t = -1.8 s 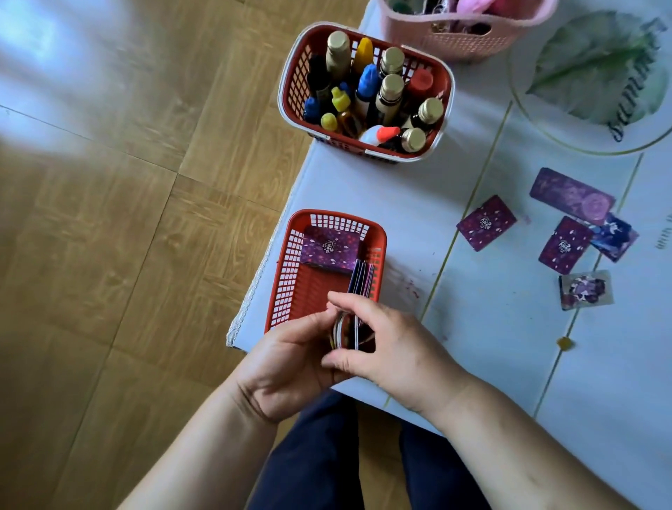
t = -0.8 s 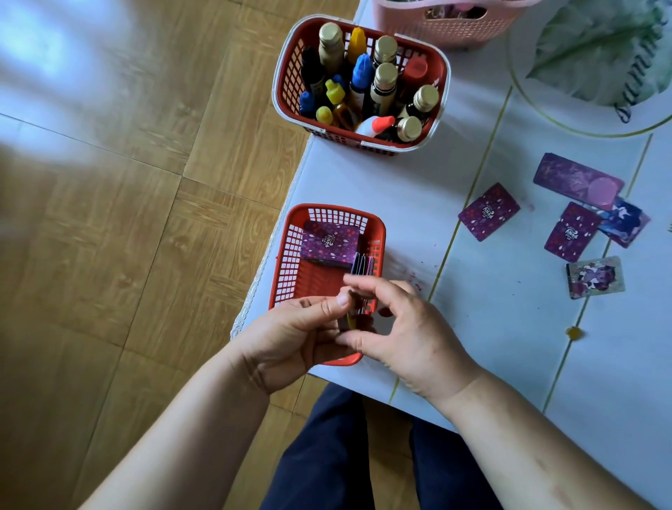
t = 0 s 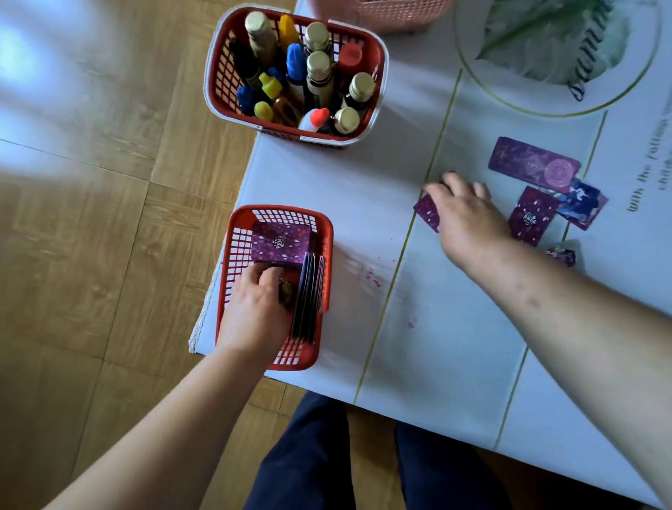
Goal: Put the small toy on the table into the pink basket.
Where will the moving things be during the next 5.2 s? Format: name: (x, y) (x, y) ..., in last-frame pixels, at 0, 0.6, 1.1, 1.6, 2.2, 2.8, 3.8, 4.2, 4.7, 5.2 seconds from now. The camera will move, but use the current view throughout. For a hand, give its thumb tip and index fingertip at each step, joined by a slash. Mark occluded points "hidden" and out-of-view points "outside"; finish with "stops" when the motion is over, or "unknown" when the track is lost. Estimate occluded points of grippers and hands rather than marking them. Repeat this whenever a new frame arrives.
purple patterned card: (428, 210) (542, 233) (588, 199) (620, 220) (625, 282) (566, 262) (547, 259) (507, 256) (482, 286) (428, 283)
purple patterned card: (531, 217) (531, 217) (537, 207) (487, 226) (460, 243) (457, 258) (507, 290) (473, 288) hidden hidden
blue picture card: (581, 203) (581, 203) (584, 186) (596, 204) (646, 252) (541, 253) (514, 221) (479, 219) (466, 262) (422, 254)
silver pony card: (564, 253) (564, 253) (564, 253) (564, 253) (564, 253) (525, 271) hidden hidden hidden hidden
long purple card: (534, 164) (534, 164) (534, 164) (534, 164) (534, 164) (534, 164) (599, 204) (588, 215) (545, 287) (513, 254)
left hand: (277, 304)/(277, 267) (447, 241)/(455, 222) (541, 219)/(508, 188) (490, 219)/(478, 211) (460, 237)/(451, 233) (457, 254)/(456, 253) (498, 252)/(512, 246) (467, 248)/(478, 251) (449, 273)/(475, 283) (408, 263)/(433, 271)
right hand: (450, 221)/(430, 189) (516, 240)/(538, 233) (560, 206)/(605, 187) (587, 226)/(617, 221) (625, 257)/(635, 274) (543, 280)/(568, 245) (584, 232)/(594, 233) (581, 238)/(622, 230) (547, 292)/(567, 292) (502, 255)/(510, 252)

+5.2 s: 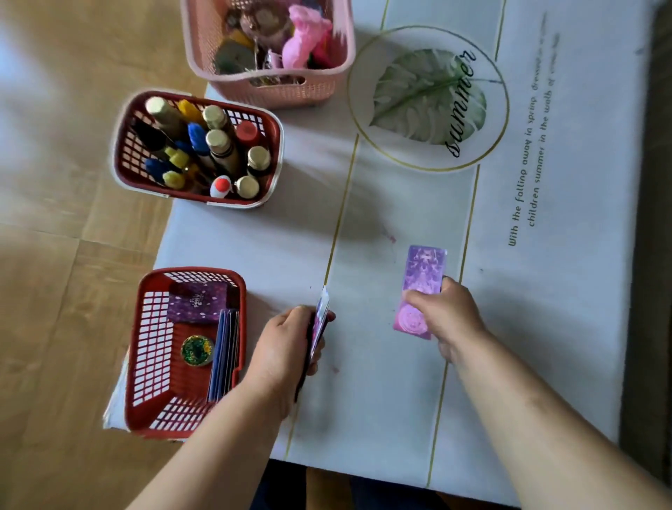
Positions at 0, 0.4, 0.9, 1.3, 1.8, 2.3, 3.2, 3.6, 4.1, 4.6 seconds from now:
purple patterned card: (315, 336) (186, 315) (151, 372) (141, 402) (155, 394) (125, 418) (147, 422) (120, 399) (168, 366) (213, 303)
blue picture card: (322, 305) (179, 280) (149, 339) (141, 367) (155, 364) (138, 380) (134, 376) (192, 386) hidden hidden
long purple card: (420, 291) (303, 4) (257, 318) (199, 362) (209, 393) hidden hidden hidden (214, 383) (220, 372)
left hand: (311, 315)/(334, 319) (153, 271)/(203, 310) (129, 326)/(173, 347) (119, 360)/(158, 377) (131, 358)/(166, 377) (164, 359)/(146, 392) (144, 413)/(182, 397) (116, 384)/(145, 372) (176, 382)/(181, 351) (194, 326)/(197, 293)
right hand: (404, 295)/(410, 292) (264, 16)/(280, 3) (267, 304)/(263, 314) (209, 347)/(220, 294) (211, 342)/(220, 304) (115, 502)/(95, 331) (78, 479)/(142, 333) (189, 365)/(170, 340) (220, 353)/(219, 352) (233, 357)/(235, 350)

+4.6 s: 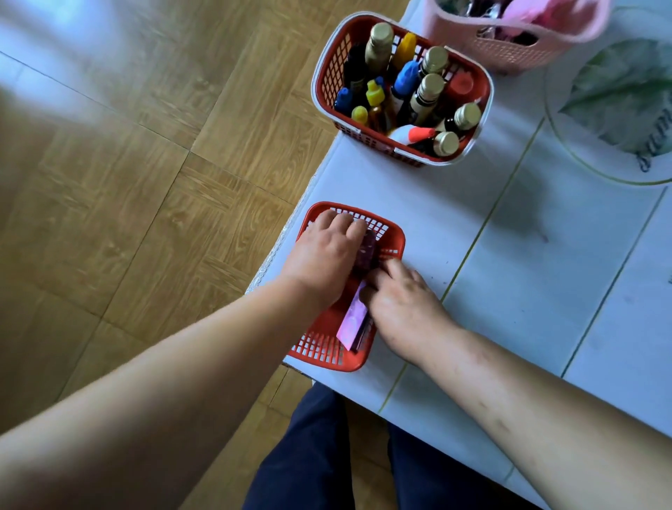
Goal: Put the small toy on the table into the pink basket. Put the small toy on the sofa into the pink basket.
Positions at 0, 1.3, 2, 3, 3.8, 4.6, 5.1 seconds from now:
purple patterned card: (364, 250) (343, 245) hidden hidden hidden hidden hidden
long purple card: (355, 317) (372, 285) hidden hidden hidden hidden hidden
pink basket: (514, 25) (514, 25) (514, 25) outside (614, 68) outside outside
left hand: (347, 266)/(348, 235) (369, 328)/(360, 283) (421, 239)/(421, 199) (422, 222)/(421, 194) (483, 250)/(482, 217) (658, 419)/(629, 400) outside
right hand: (372, 307)/(369, 300) (382, 295)/(382, 305) (531, 104)/(535, 107) (560, 26)/(537, 39) (591, 163)/(589, 153) outside outside

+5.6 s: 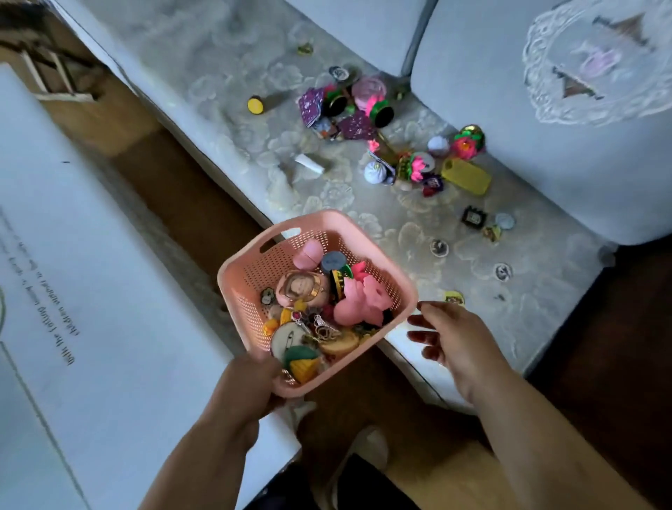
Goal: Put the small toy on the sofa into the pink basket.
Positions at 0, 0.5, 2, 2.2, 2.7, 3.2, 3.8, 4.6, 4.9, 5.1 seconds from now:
pink basket: (316, 301) (311, 188) (248, 22) stops
small red and yellow cup toy: (255, 105) (255, 105) (259, 90) (270, 88) hidden hidden hidden (255, 53) stops
bunch of round picture tokens: (339, 74) (339, 74) (353, 77) (355, 77) (343, 78) stops
grey, orange and green toy knives: hidden hidden (325, 95) (325, 95) (364, 66) (357, 84) (351, 81) (215, 55) stops
pink lotus toy with gold base: (379, 111) (379, 111) (379, 111) (379, 111) (379, 111) (379, 111) (379, 111) (379, 111) (375, 102) (364, 109)
left hand: (279, 369)/(292, 362) (277, 235)/(283, 235) (266, 103)/(263, 99) (273, 100)/(276, 98) (306, 77)/(312, 78) (347, 70)/(345, 80) (351, 33)/(356, 28) (277, 22)/(280, 21) (310, 43)/(316, 39) (327, 47)/(333, 46)
right hand: (426, 305)/(415, 305) (418, 197)/(412, 196) (346, 66)/(351, 68) (342, 65)/(363, 63) (356, 53)/(357, 59) (362, 41)/(365, 56) (357, 37)/(357, 30) (343, 71)/(339, 70) (361, 89)/(370, 88) (380, 85)/(387, 84)

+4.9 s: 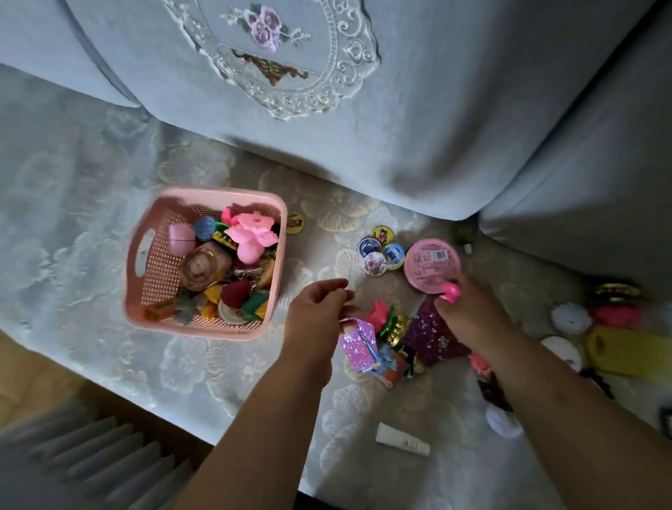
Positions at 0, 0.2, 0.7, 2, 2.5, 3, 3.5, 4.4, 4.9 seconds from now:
round pink container: (432, 265) (434, 264) (414, 284) (401, 285) (388, 270) (244, 275) (217, 248) stops
small green bottle with white cap: (466, 236) (466, 236) (466, 236) hidden (429, 273) (277, 254) (263, 263) (273, 258) (279, 255)
pink lotus toy with gold base: (387, 323) (387, 323) (387, 323) (332, 303) (297, 284) (195, 287) (190, 291) stops
pink lotus toy with gold base: (452, 292) (443, 319) (443, 319) (443, 319) (443, 319) (443, 319) (443, 319) (443, 319) (437, 323)
small white tube: (403, 440) (403, 440) (403, 440) (403, 440) (403, 440) (403, 440) (403, 440) (414, 422) (453, 333)
left hand: (342, 295)/(349, 283) (368, 282)/(375, 272) (396, 279)/(403, 271) (332, 297)/(324, 296) (292, 297)/(284, 280) (178, 304)/(166, 279) (220, 339)/(208, 305) (397, 378)/(406, 365) (374, 372)/(365, 329)
right hand: (434, 300)/(438, 277) (456, 276)/(458, 257) (450, 291)/(446, 274) (396, 294)/(427, 270) (392, 266)/(415, 264) (235, 267)/(251, 245) (249, 276)/(250, 246) (418, 427)/(419, 415) (432, 338)/(458, 323)

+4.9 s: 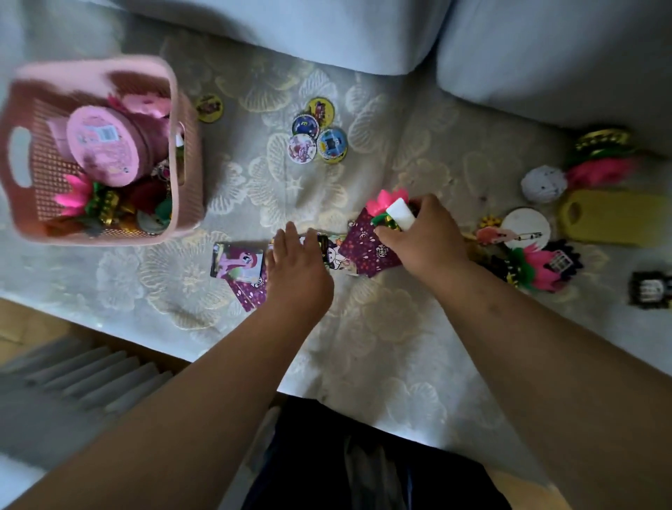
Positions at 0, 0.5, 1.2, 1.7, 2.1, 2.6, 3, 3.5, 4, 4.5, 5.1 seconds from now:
pink lotus toy with gold base: (386, 208) (493, 232) (593, 259) (594, 300) (599, 315) (576, 273) (461, 235) (39, 112) (70, 207) (112, 208) (112, 208)
pink lotus toy with gold base: (530, 267) (530, 267) (530, 267) (530, 267) (530, 267) (524, 253) (402, 222) (90, 151) (102, 186) stops
small white tube: (400, 215) (539, 236) (639, 291) (631, 328) (628, 337) (592, 301) (490, 281) (210, 170) (156, 172) (171, 173) (171, 173)
small pink rabbit toy: (430, 246) (430, 246) (418, 228) (437, 244) (454, 258) (477, 278) (317, 259) (37, 220) (49, 171) (72, 172) (72, 172)
white plastic egg: (460, 303) (460, 303) (460, 303) (460, 303) (470, 310) (505, 278) (357, 241) (83, 181) (46, 163) (50, 183) (50, 183)
pile of purple patterned cards: (369, 245) (349, 222) (411, 252) (411, 252) (411, 252) (411, 252) (411, 252) (411, 252) (411, 252) (411, 252) (267, 237)
pony card with purple back: (461, 275) (461, 275) (461, 275) (465, 274) (433, 265) stops
left hand: (317, 268)/(306, 225) (356, 255)/(331, 207) (432, 227)/(418, 222) (515, 284)/(496, 275) (481, 323)/(485, 281) (521, 262)/(521, 264) (351, 234)/(384, 199) outside/(47, 137) (25, 149)/(3, 129) (133, 193)/(145, 170) (236, 307)/(240, 275)
right hand: (375, 223)/(408, 204) (507, 235)/(504, 234) (599, 271)/(604, 244) (603, 308)/(613, 294) (608, 321)/(616, 306) (583, 278)/(586, 273) (480, 244)/(470, 236) (98, 122)/(59, 121) (86, 166)/(79, 101) (271, 230)/(280, 213) (330, 256)/(305, 213)

